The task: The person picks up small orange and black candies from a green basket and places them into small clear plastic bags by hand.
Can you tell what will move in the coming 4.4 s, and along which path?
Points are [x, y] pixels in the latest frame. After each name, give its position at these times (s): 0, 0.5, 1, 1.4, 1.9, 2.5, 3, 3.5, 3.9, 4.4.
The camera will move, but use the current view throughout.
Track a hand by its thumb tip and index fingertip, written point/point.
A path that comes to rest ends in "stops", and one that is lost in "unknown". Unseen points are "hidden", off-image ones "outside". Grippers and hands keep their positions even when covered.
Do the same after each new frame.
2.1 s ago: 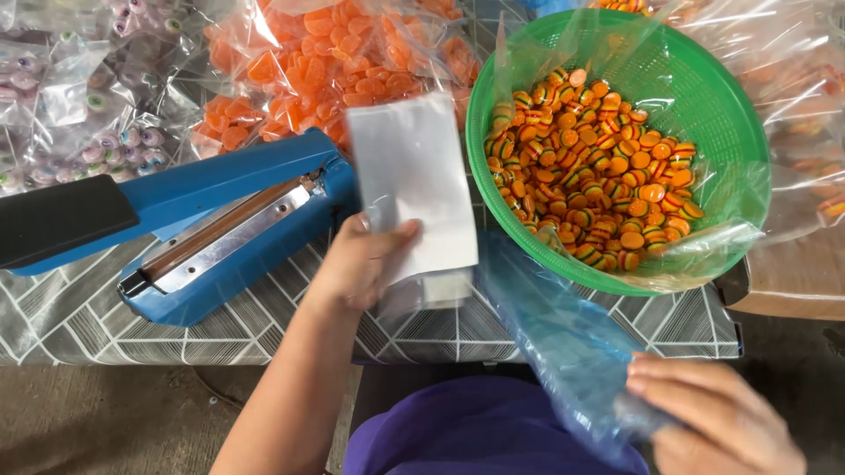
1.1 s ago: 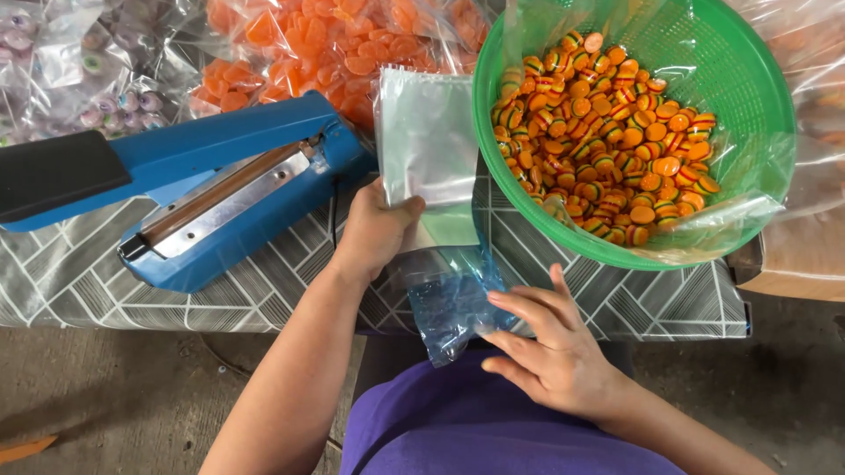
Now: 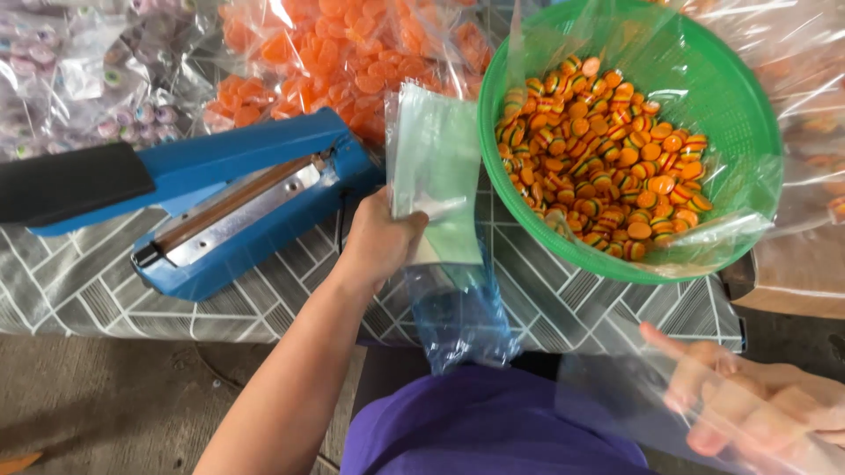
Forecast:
stack of clear plastic bags: [438, 182] [487, 237] stops
small clear plastic bag: [647, 396] [613, 303] [555, 336] [463, 201] [556, 351] [511, 319] [542, 148] [558, 156] [566, 173] [578, 182]
handful of orange striped candies: hidden hidden hidden hidden hidden hidden hidden hidden [665, 96] [597, 118]
left hand: [424, 213]/[428, 195] [445, 268]/[392, 195] [475, 323]/[480, 262] [448, 316]/[399, 295] [530, 314]/[556, 296] [495, 265]/[496, 272] [534, 89]/[541, 103] [530, 108]/[531, 122] [538, 113]/[545, 113] [554, 125]/[558, 115]
right hand: [751, 430]/[728, 460] [705, 391]/[668, 381] [651, 345]/[623, 348] [628, 374]/[611, 346] [585, 343]/[573, 335] [622, 151]/[586, 143] [608, 170]/[593, 157] [606, 174]/[582, 154] [672, 112]/[651, 76] [596, 155]/[589, 116]

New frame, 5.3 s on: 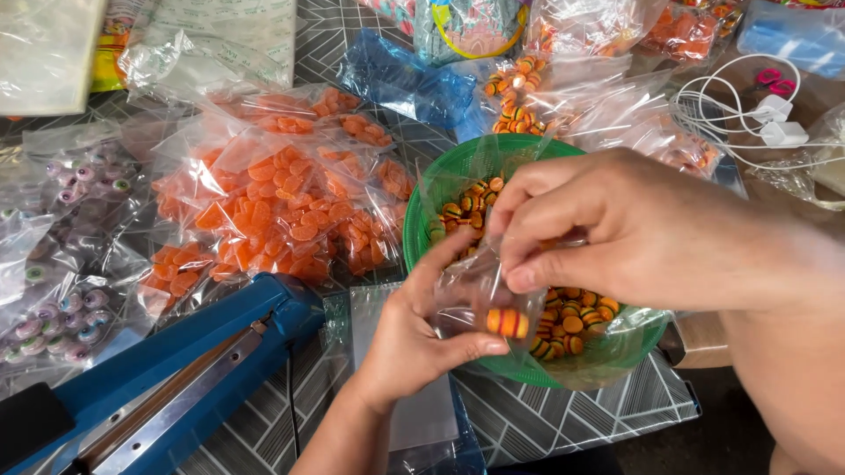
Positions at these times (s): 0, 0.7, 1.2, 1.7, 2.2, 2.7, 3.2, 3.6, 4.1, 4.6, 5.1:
small clear plastic bag: [483, 297] [460, 254] [470, 254] [471, 253] [474, 254] [472, 262] [475, 257] [474, 258] [478, 256] [478, 259] [483, 262]
handful of orange striped candies: [506, 322] [469, 289] [471, 283] [472, 285] [472, 287] [469, 289] [472, 289] [472, 290] [474, 289] [477, 293] [479, 297]
handful of orange striped candies: hidden hidden hidden hidden hidden [546, 265] [583, 258] [579, 262] [559, 262] [562, 258] [567, 262]
left hand: [502, 346]/[467, 251] [483, 332]/[469, 243] [482, 310]/[468, 242] [485, 312]/[470, 243] [484, 314]/[471, 246] [485, 312]/[472, 246] [486, 313]/[476, 251] [485, 312]/[476, 251] [489, 321]/[474, 248] stops
right hand: [508, 282]/[510, 293] [571, 262]/[554, 239] [555, 329]/[531, 299] [553, 324]/[524, 314] [534, 309]/[516, 298] [538, 286]/[524, 269] [569, 233]/[547, 234] [573, 223]/[543, 236] [564, 279]/[535, 244] [561, 262]/[540, 240] [586, 283]/[538, 241]

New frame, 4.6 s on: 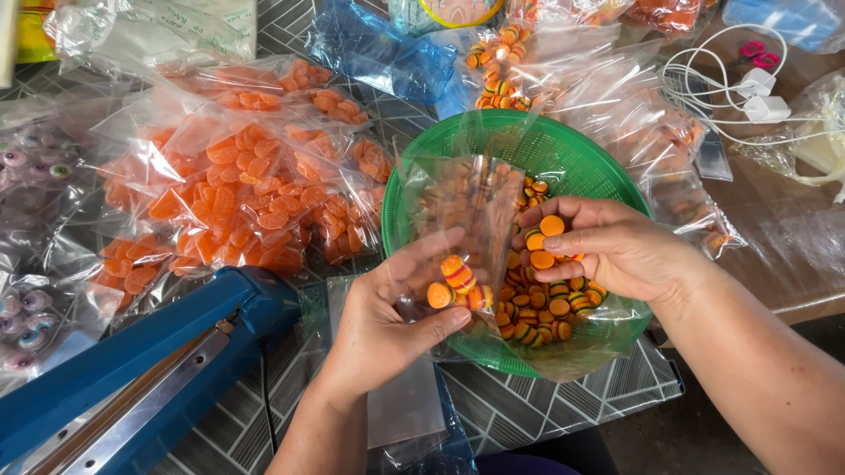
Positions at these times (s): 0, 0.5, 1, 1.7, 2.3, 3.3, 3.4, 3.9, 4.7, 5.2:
small clear plastic bag: [459, 248] [462, 251] [466, 258] [495, 277] [489, 284] [526, 171] [537, 116] outside [530, 69] [530, 69]
handful of orange striped candies: [458, 285] [461, 289] [465, 294] [474, 324] [477, 318] hidden hidden hidden hidden hidden
handful of orange striped candies: [547, 243] [554, 248] [554, 248] [618, 165] [552, 205] hidden hidden hidden hidden hidden
left hand: [469, 314]/[459, 235] [471, 315]/[462, 238] [474, 324]/[464, 244] [480, 352]/[487, 263] [485, 346]/[485, 255] [474, 319]/[441, 228] [466, 304]/[404, 203] [406, 252]/[382, 208] [314, 262]/[319, 227] [372, 426]/[381, 413]
right hand: [547, 247]/[524, 224] [574, 271]/[522, 226] [569, 265]/[532, 227] [627, 187]/[581, 141] [534, 240]/[498, 220] [550, 114]/[522, 129] [589, 77]/[539, 85] outside [614, 135]/[620, 126] [664, 346]/[635, 317]

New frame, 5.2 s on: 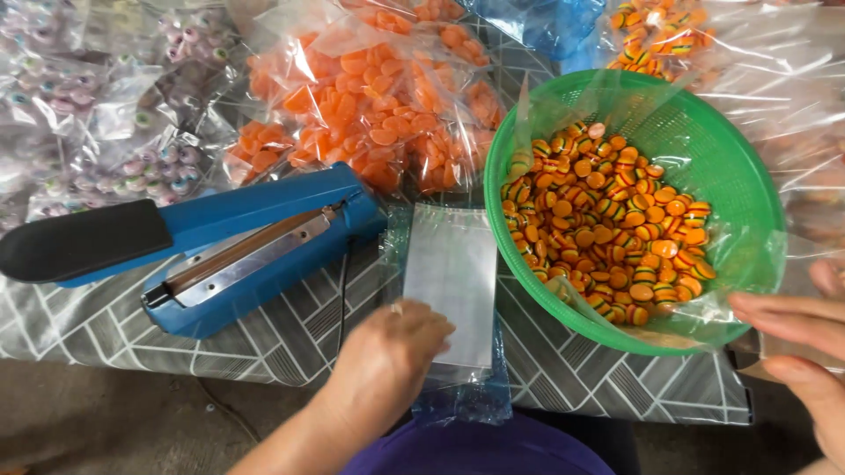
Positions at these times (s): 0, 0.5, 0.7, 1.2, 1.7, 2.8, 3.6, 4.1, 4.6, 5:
small clear plastic bag: hidden [453, 310] [461, 280] [536, 404] [554, 397] [528, 227] [532, 239] [538, 241] [543, 239] [543, 236]
handful of orange striped candies: hidden hidden hidden hidden hidden hidden hidden [710, 143] [700, 162] [694, 173]
left hand: [445, 339]/[456, 330] [433, 340]/[439, 337] [445, 288]/[451, 282] [526, 387]/[532, 383] [518, 356]/[528, 357] [507, 165]/[527, 185] [502, 179]/[519, 184] [506, 186]/[522, 182] [516, 185]/[531, 175] [518, 182]/[534, 172]
right hand: [779, 354]/[750, 318] [742, 377]/[721, 342] [687, 394]/[660, 370] [550, 394]/[558, 372] [585, 393]/[600, 401] [622, 208]/[600, 186] [604, 200]/[577, 192] [718, 142]/[697, 120] [622, 219]/[619, 200] [695, 171]/[680, 161]

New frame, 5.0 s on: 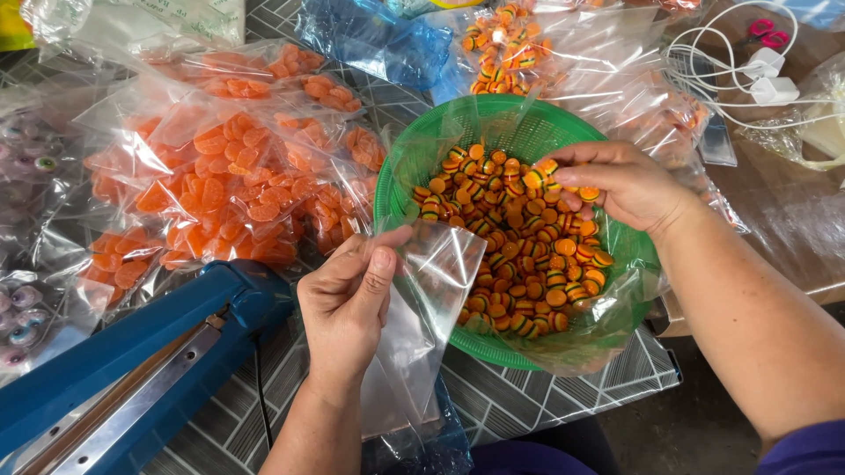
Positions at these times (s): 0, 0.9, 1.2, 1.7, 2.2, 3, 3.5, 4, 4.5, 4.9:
small clear plastic bag: [429, 296] [431, 298] [435, 299] [441, 324] [509, 332] [514, 292] [505, 301] [531, 305] [523, 280] [517, 307]
handful of orange striped candies: [557, 182] [561, 181] [562, 180] [558, 183] [547, 196] [544, 184] [498, 192] [517, 239] [507, 281] [503, 298]
left hand: [388, 249]/[403, 232] [391, 252]/[405, 233] [390, 251]/[404, 235] [420, 263]/[429, 264] [476, 262]/[448, 314] [467, 226]/[485, 188] [484, 259]/[454, 176] [518, 319]/[516, 240] [511, 313]/[497, 220] [517, 322]/[495, 215]
right hand: [557, 181]/[543, 173] [527, 233]/[517, 218] [547, 187]/[537, 175] [544, 176]/[523, 161] [535, 249]/[493, 206] [536, 215]/[506, 192] [501, 252]/[461, 224] [552, 286]/[484, 251] [440, 183]/[511, 212] [486, 301]/[482, 309]

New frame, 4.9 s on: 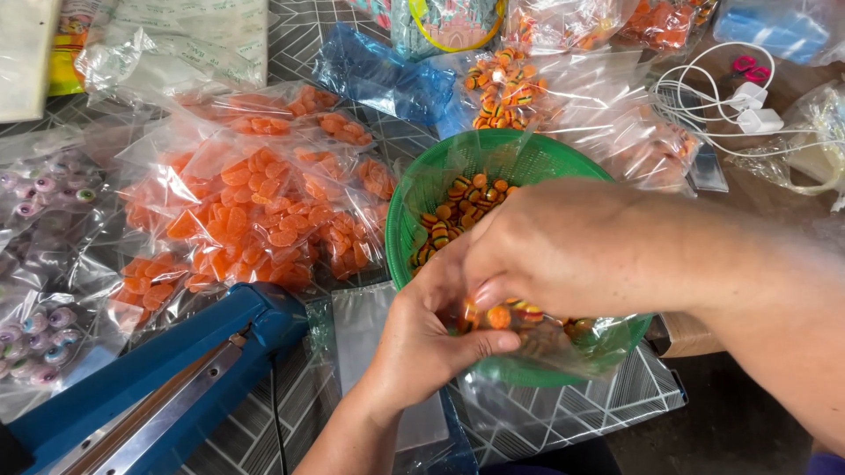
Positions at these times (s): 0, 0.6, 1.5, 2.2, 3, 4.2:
small clear plastic bag: [515, 323] [474, 274] [474, 280] [476, 284] [477, 283] [484, 313]
handful of orange striped candies: [502, 315] [462, 287] [468, 299] [470, 300] [472, 298] hidden
left hand: [515, 337]/[493, 240] [476, 308]/[455, 224] [483, 320]/[464, 230] [484, 323]/[464, 225] [485, 319]/[455, 218] [493, 332]/[472, 233]
right hand: [486, 317]/[483, 325] [557, 255]/[517, 229] [573, 207]/[570, 175] [537, 198]/[522, 189] [512, 223]/[508, 224] [456, 307]/[470, 291]

